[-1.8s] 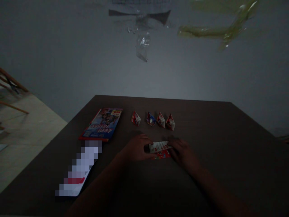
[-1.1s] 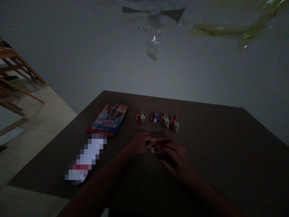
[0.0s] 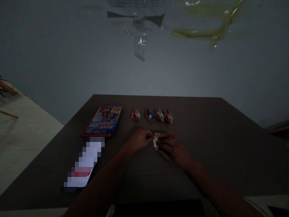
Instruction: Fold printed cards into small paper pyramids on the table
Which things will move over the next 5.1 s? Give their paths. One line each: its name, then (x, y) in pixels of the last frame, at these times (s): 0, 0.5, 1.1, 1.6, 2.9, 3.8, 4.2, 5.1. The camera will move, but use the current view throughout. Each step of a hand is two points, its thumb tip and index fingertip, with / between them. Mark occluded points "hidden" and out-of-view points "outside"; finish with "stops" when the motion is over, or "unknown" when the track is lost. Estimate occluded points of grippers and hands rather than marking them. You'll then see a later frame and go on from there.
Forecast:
red and white printed card: (162, 139) (163, 139) (163, 136) (163, 135) stops
right hand: (161, 152)/(159, 149) (161, 152)/(158, 149) (163, 147)/(163, 149) (165, 143)/(167, 148) (166, 142)/(168, 147) (167, 141)/(167, 145) (168, 140)/(168, 143) (168, 139)/(168, 143)

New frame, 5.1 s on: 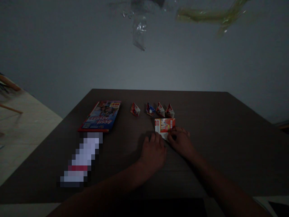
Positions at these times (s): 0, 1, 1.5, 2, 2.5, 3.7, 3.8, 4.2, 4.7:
left hand: (166, 147)/(162, 138) (166, 146)/(161, 140) (166, 146)/(159, 138) (167, 146)/(161, 141) (167, 146)/(161, 141) (163, 142)/(157, 137) (161, 140)/(158, 137) (159, 138)/(158, 135) (158, 138)/(157, 137)

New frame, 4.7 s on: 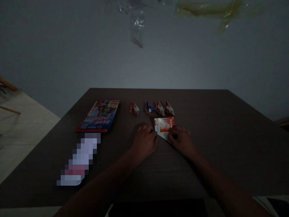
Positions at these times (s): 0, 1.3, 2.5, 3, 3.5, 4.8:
left hand: (158, 138)/(157, 137) (156, 140)/(156, 137) (159, 143)/(159, 141) (158, 142)/(157, 140) (159, 143)/(159, 141) (162, 146)/(161, 142)

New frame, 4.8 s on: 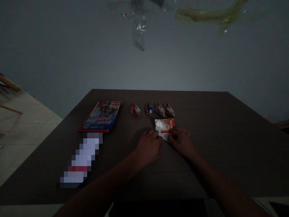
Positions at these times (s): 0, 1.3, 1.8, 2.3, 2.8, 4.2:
left hand: (162, 146)/(161, 143) (160, 145)/(163, 142) (161, 145)/(162, 142) (161, 145)/(162, 142) (161, 145)/(162, 142) (170, 153)/(170, 142)
right hand: (169, 135)/(169, 139) (165, 137)/(171, 139) (165, 138)/(170, 139) (167, 140)/(172, 141) (171, 142)/(174, 143) (172, 128)/(171, 128)

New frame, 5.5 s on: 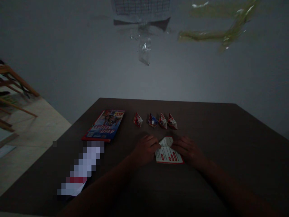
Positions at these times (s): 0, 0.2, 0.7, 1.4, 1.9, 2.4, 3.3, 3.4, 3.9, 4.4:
red and white printed card: (167, 151) (166, 151) (167, 148) (165, 145) (165, 142) (165, 141) stops
left hand: (157, 149)/(160, 148) (157, 152)/(160, 149) (155, 154)/(160, 149) (157, 152)/(158, 148) (158, 148)/(155, 148) stops
right hand: (175, 150)/(170, 149) (175, 151)/(170, 150) (174, 157)/(169, 150) (172, 152)/(169, 151) (171, 149)/(169, 149) (167, 144)/(170, 146) (167, 143)/(173, 148) (167, 144)/(173, 148) (168, 144)/(174, 148) (165, 145)/(171, 141)

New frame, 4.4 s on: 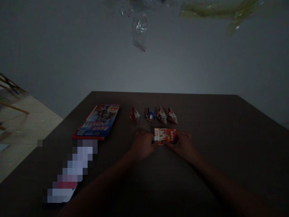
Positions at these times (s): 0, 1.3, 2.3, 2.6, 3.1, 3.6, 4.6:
right hand: (164, 141)/(170, 137) (162, 142)/(171, 135) (165, 142)/(172, 132) (169, 142)/(174, 131) (174, 142)/(177, 132) (179, 142)/(178, 135) (166, 150)/(166, 149)

